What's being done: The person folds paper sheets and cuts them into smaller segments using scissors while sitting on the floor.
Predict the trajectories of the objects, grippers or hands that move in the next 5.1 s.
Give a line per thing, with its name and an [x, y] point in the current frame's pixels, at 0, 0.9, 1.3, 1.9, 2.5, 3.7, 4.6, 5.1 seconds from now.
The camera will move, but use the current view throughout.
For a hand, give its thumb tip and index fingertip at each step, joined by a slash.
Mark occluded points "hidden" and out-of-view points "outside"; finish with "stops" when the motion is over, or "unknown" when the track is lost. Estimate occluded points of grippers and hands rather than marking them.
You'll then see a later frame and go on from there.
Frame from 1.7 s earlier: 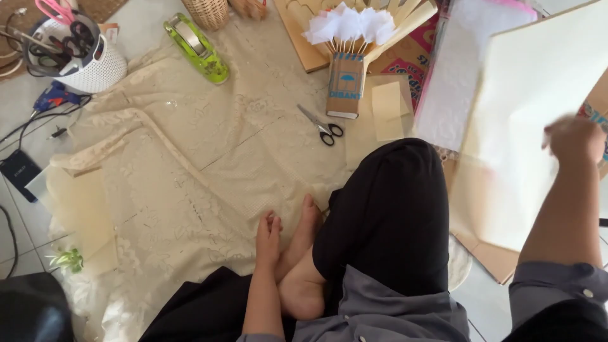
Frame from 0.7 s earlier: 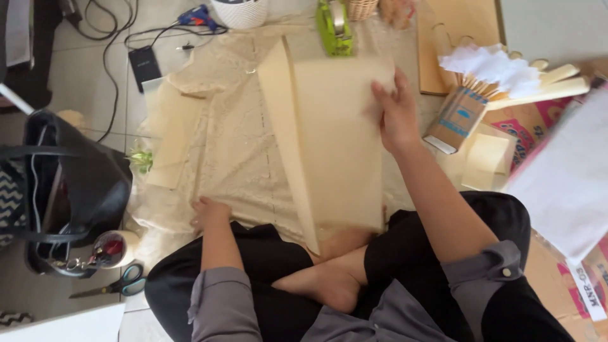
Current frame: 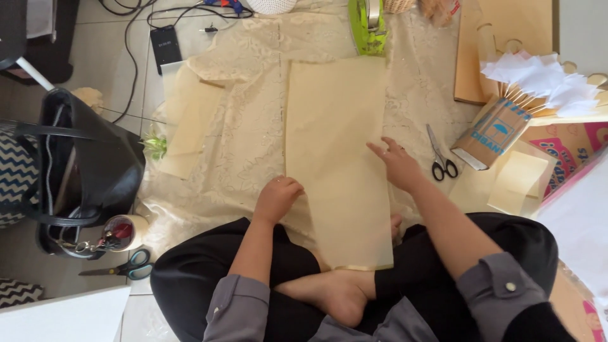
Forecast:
large cream paper sheet with gold border: [339, 161] [312, 149] [313, 148] [305, 157] [321, 141] stops
left hand: [304, 192]/[301, 192] [269, 169]/[270, 174] [266, 174]/[265, 177] [263, 202]/[249, 204] [278, 189]/[273, 192] [327, 184]/[314, 163] [327, 186]/[315, 163] [315, 171]/[305, 160]
right hand: [391, 164]/[368, 144] [380, 184]/[373, 183] [369, 179]/[370, 176] [364, 199]/[364, 195] [373, 174]/[378, 178] [365, 166]/[374, 149] [331, 189]/[342, 163] [347, 166]/[361, 154]

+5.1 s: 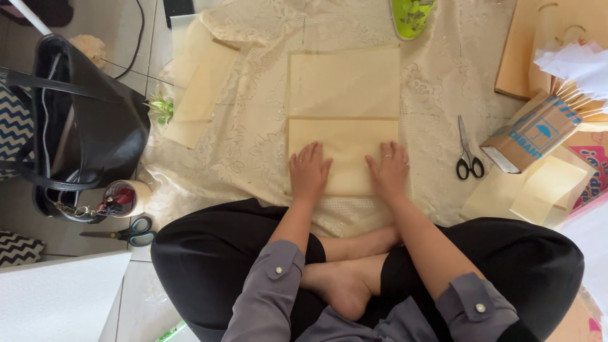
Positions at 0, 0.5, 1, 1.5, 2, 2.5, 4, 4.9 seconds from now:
large cream paper sheet with gold border: [344, 123] [344, 121] [350, 129] [353, 101] [346, 173] [361, 137] [336, 147] [350, 149]
left hand: [332, 159]/[322, 145] [295, 130]/[279, 121] [290, 119]/[285, 118] [274, 137]/[271, 136] [293, 186]/[283, 170] [240, 151]/[251, 141] [290, 163]/[258, 164] [276, 132]/[261, 120]
right hand: [367, 156]/[383, 144] [391, 135]/[403, 127] [405, 118]/[407, 115] [434, 134]/[441, 119] [407, 181]/[411, 171] [457, 145]/[466, 151] [361, 191]/[367, 194] [358, 199]/[362, 199]

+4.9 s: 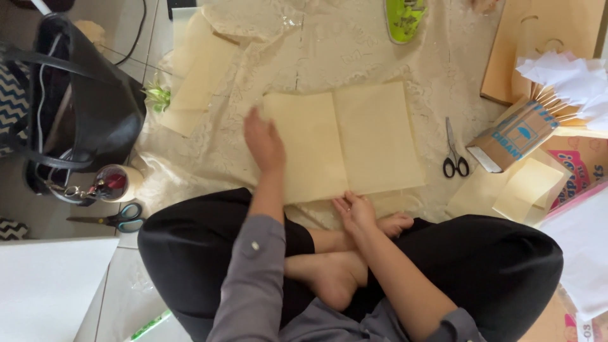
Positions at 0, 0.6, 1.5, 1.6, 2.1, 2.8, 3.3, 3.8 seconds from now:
large cream paper sheet with gold border: [342, 143] [353, 156] [348, 146] [348, 146] [353, 148] stops
left hand: [271, 119]/[256, 107] [312, 64]/[301, 44] [331, 160]/[309, 134] [334, 164]/[312, 137] [260, 135]/[237, 137] [337, 164]/[315, 135] [331, 162]/[325, 135] [352, 176]/[340, 144]
right hand: [348, 191]/[352, 192] [352, 203]/[355, 208] [347, 194]/[350, 195] [349, 193]/[353, 193] [353, 195]/[358, 195] [356, 192]/[359, 192] [385, 190]/[404, 191] [386, 188]/[390, 192]

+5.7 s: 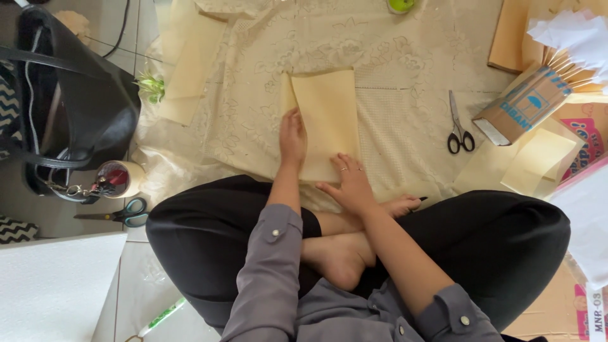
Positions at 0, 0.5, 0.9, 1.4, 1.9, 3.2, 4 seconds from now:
large cream paper sheet with gold border: [323, 123] [322, 123] [341, 104] [382, 134] [388, 134] [388, 149] [404, 160]
left hand: [292, 116]/[294, 109] [301, 132]/[286, 122] [316, 145]/[304, 126] [331, 165]/[323, 143] [321, 162]/[315, 137] [358, 153]/[331, 128] [360, 160]/[337, 133]
right hand: [316, 186]/[331, 159] [330, 168]/[337, 151] [388, 134]/[404, 107] [413, 156]/[422, 138] [414, 158]/[425, 144] [414, 159]/[434, 141] [438, 149]/[454, 139]

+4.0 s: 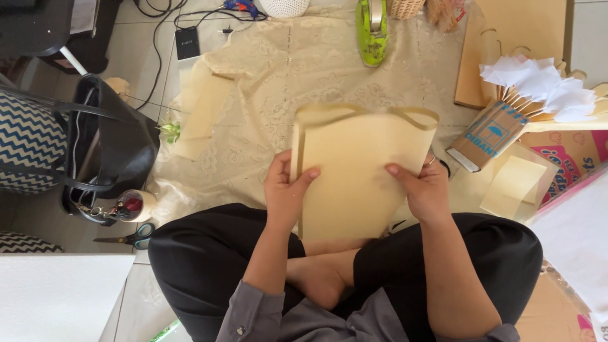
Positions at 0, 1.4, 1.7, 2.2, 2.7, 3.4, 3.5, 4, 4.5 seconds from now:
large cream paper sheet with gold border: [359, 173] [400, 150] [350, 152] [321, 150] [322, 138] [344, 138] stops
narrow cream paper strip: hidden hidden hidden hidden [345, 189] [345, 189] [345, 189] [374, 214] [510, 212]
left hand: [320, 172]/[302, 152] [353, 184]/[349, 172] [326, 179]/[318, 170] [296, 161]/[289, 164] [290, 153]/[288, 158] [336, 165]/[322, 141] [343, 170]/[330, 145] stops
right hand: [388, 164]/[401, 155] [472, 165]/[474, 151] [422, 153]/[428, 146] [322, 202]/[320, 192] [358, 162]/[363, 167] [410, 165]/[421, 165] [408, 164]/[420, 163] [380, 212]/[384, 198] [565, 207]/[565, 188]

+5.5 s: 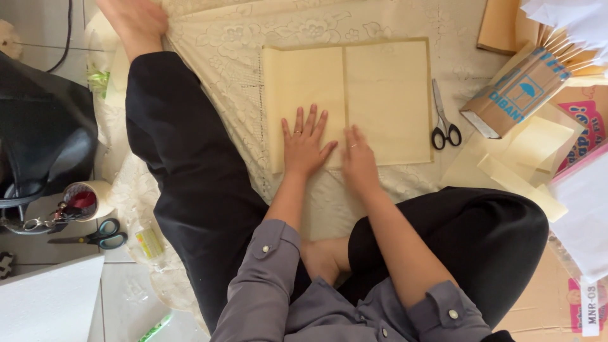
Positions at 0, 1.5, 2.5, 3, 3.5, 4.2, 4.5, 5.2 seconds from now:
large cream paper sheet with gold border: [348, 105] [347, 103] [367, 77] [335, 127] [333, 154] [326, 150] [331, 154] [343, 131]
left hand: [336, 142]/[327, 112] [304, 126]/[295, 102] [320, 131]/[322, 120] [333, 190]/[336, 190] [325, 202]/[316, 197] [322, 221]/[324, 220] [317, 219]/[318, 218] [323, 101]/[331, 88]
right hand: [346, 149]/[349, 128] [327, 154]/[338, 127] [412, 113]/[465, 83] [415, 178]/[399, 149] [396, 178]/[390, 165] [373, 143]/[357, 129] [321, 154]/[314, 154] [428, 114]/[421, 119]

